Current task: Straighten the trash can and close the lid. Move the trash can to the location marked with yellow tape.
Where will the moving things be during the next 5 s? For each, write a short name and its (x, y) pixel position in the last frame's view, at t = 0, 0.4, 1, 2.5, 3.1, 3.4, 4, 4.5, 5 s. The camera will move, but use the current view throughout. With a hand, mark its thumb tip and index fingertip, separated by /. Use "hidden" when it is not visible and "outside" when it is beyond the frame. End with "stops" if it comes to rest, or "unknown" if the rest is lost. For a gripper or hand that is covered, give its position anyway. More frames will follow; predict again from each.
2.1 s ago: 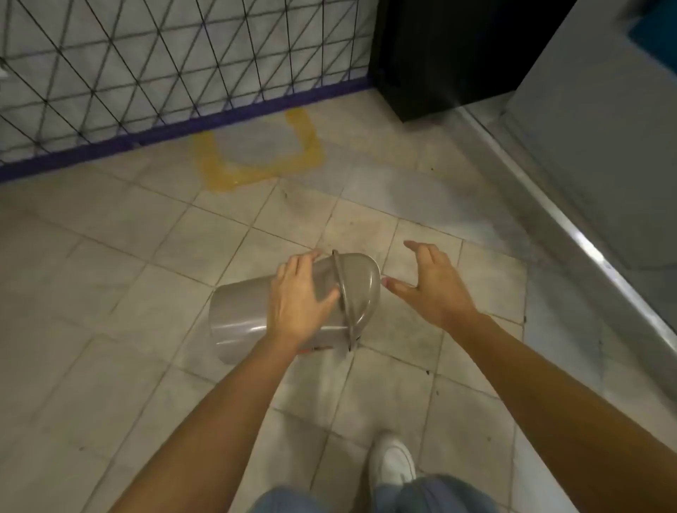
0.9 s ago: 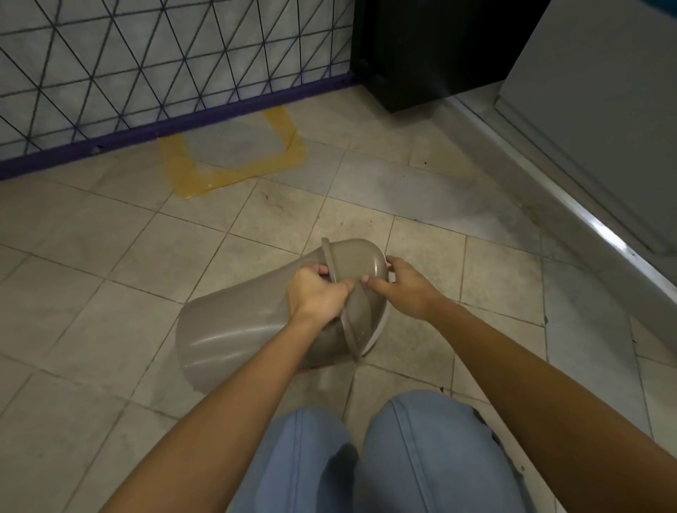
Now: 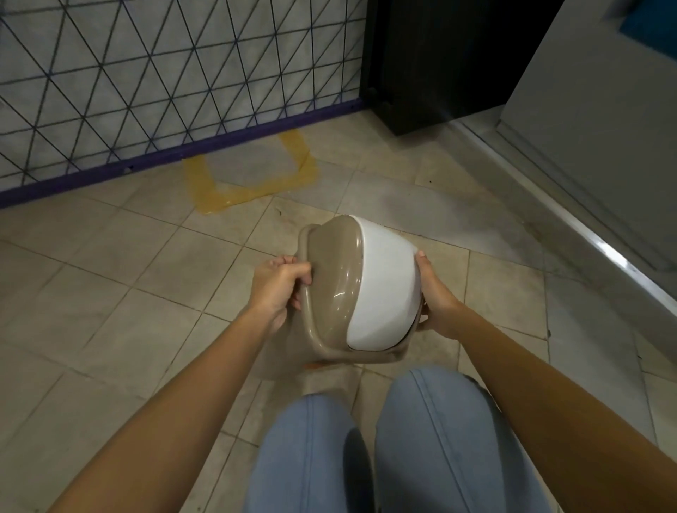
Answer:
beige trash can with white swing lid: (338, 296) (353, 287) (347, 286) (326, 251) (326, 243) (326, 235) (294, 211) (277, 190) (272, 175)
left hand: (309, 282)/(302, 275) (291, 287)/(287, 279) (276, 282)/(269, 259) (326, 290)/(266, 223) (327, 289)/(270, 249) (327, 280)/(271, 247) (297, 251)/(243, 226) (274, 221)/(227, 205) (274, 224)/(267, 209)
right hand: (420, 250)/(407, 272) (418, 238)/(398, 249) (370, 278)/(395, 242) (340, 296)/(379, 205) (346, 282)/(371, 226) (346, 273)/(367, 216) (317, 249)/(339, 195) (296, 226)/(318, 175) (299, 217)/(302, 209)

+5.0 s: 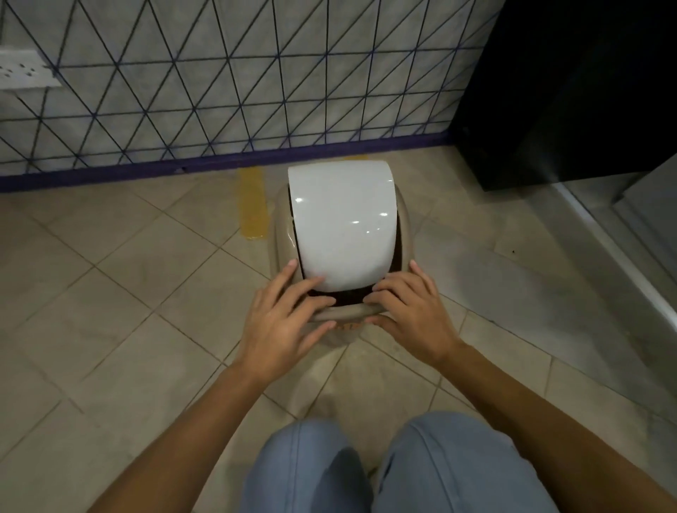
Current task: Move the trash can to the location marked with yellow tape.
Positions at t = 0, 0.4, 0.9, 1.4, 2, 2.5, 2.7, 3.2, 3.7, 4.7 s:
beige trash can with white swing lid: (343, 248) (342, 227) (344, 187) (341, 170) (339, 170) (332, 171) (322, 167) (319, 155) (315, 141) (318, 123)
left hand: (333, 317)/(329, 295) (330, 280)/(327, 270) (330, 238)/(325, 229) (328, 217)/(324, 210) (326, 216)/(278, 176) (316, 212)/(283, 186) (309, 203)/(276, 182) (306, 185)/(259, 157) (297, 167)/(267, 142) (306, 146)/(265, 124)
right hand: (366, 312)/(371, 297) (363, 278)/(365, 270) (365, 233)/(363, 224) (361, 216)/(360, 209) (356, 210)/(398, 170) (349, 208)/(383, 181) (339, 201)/(373, 176) (334, 187)/(367, 156) (324, 174)/(362, 140) (332, 148)/(365, 116)

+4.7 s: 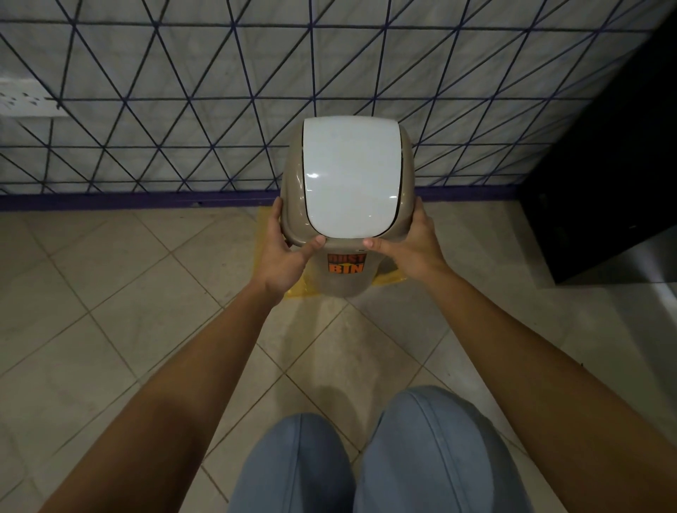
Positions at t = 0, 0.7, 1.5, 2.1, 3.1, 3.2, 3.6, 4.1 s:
beige trash can with white swing lid: (348, 204) (349, 189) (350, 178) (348, 169) stops
left hand: (326, 239)/(280, 198) (328, 223)/(290, 181) (329, 205)/(293, 166) (328, 193)/(293, 157) (327, 196)/(294, 158) (327, 196)/(293, 159) (313, 189)/(286, 175) (314, 192)/(292, 170)
right hand: (361, 240)/(411, 193) (361, 230)/(398, 179) (367, 206)/(407, 169) (363, 194)/(401, 159) (369, 196)/(406, 156) (370, 195)/(404, 159) (374, 195)/(407, 166) (374, 197)/(406, 166)

